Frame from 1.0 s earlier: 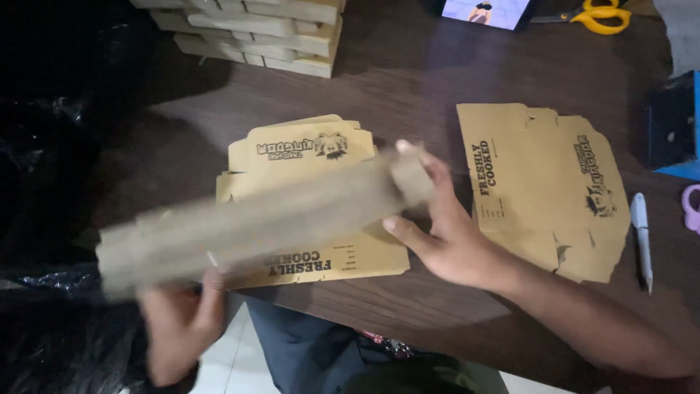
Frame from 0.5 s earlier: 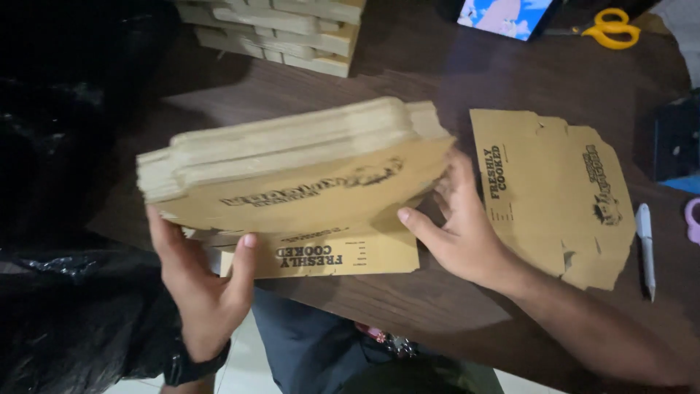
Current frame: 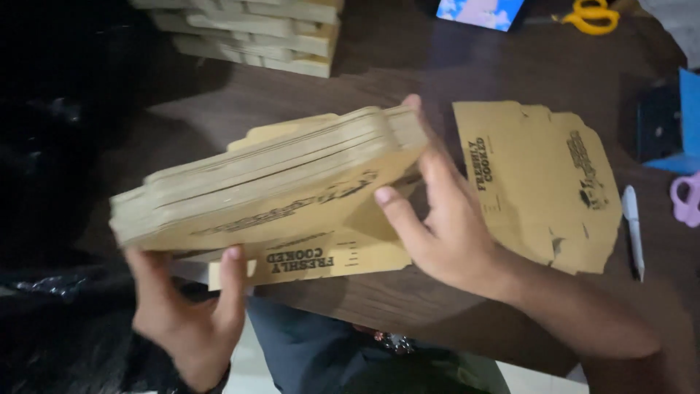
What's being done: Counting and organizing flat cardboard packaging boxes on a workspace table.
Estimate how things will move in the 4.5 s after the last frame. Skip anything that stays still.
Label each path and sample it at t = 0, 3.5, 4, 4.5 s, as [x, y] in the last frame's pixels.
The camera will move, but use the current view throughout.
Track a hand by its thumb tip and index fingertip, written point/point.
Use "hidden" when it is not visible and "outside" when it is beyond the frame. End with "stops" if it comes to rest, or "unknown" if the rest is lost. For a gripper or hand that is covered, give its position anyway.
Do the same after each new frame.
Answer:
thick stack of flat cardboard boxes: [273, 188] outside outside outside
right hand: [382, 187]/[419, 108] outside/[341, 385] outside/[329, 389] outside/[325, 386]

